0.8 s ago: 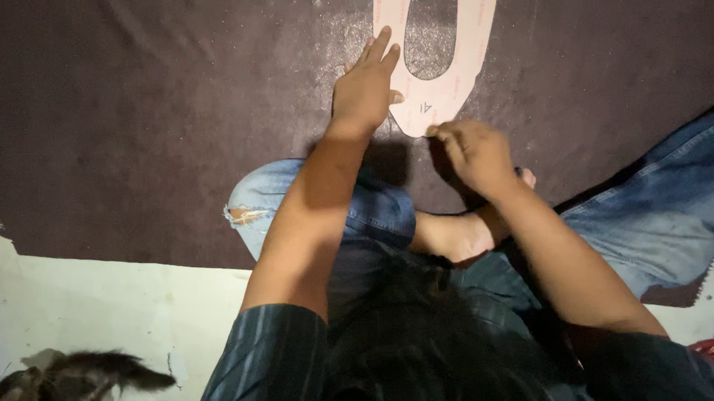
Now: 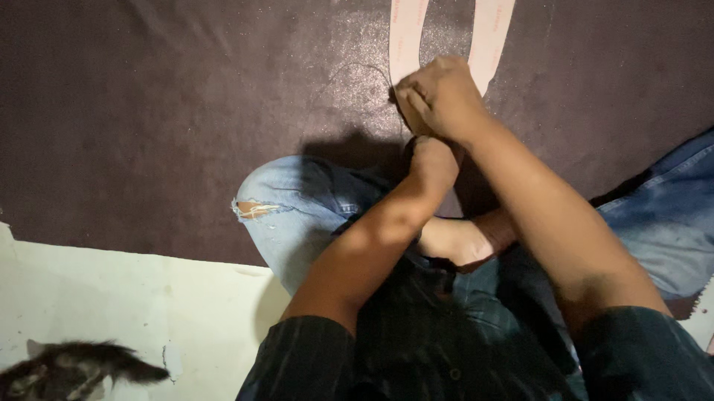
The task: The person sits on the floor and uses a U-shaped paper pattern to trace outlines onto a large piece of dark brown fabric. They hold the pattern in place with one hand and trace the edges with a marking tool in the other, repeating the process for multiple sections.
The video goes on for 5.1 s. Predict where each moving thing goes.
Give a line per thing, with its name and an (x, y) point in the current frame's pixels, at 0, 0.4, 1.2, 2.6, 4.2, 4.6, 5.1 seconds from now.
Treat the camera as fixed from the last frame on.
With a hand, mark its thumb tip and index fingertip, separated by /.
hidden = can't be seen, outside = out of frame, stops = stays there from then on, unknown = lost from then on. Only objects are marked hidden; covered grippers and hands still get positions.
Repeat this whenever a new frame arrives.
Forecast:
left hand: (461, 137)/(455, 106) (461, 139)/(453, 108) (419, 119)/(423, 115) (423, 119)/(458, 94) (436, 111)/(463, 90) (437, 113)/(441, 96) (413, 89)/(392, 72)
right hand: (407, 94)/(404, 91) (409, 100)/(405, 97) (470, 116)/(469, 113) (488, 104)/(488, 102) unknown

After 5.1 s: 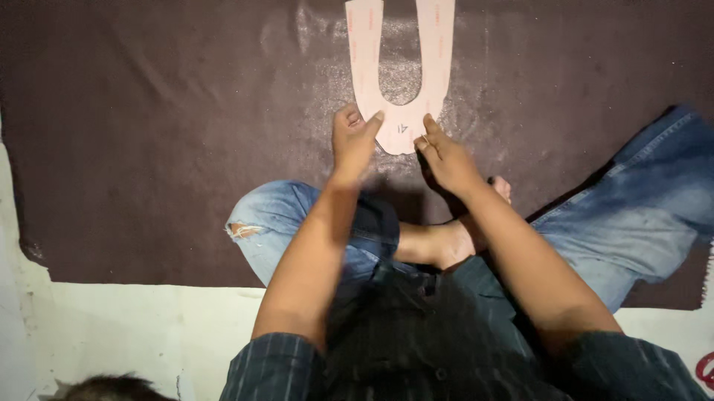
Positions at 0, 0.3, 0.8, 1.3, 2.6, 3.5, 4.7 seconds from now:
U-shaped pale pink paper pattern: (434, 78) (453, 73) (437, 154) (483, 106) (432, 103) (425, 88) (192, 209)
thin marking pen: (424, 139) (441, 141) (470, 143) (500, 146) (451, 139) (442, 131) (222, 227)
left hand: (378, 115)/(360, 103) (382, 141)/(385, 128) (347, 137)/(350, 127) (182, 231)/(155, 243) (150, 315)/(134, 326) stops
right hand: (422, 143)/(426, 125) (471, 137)/(457, 133) (471, 171)/(463, 161) (486, 160)/(495, 136) (436, 147)/(451, 133) (431, 139)/(439, 136) (210, 246)/(215, 231)

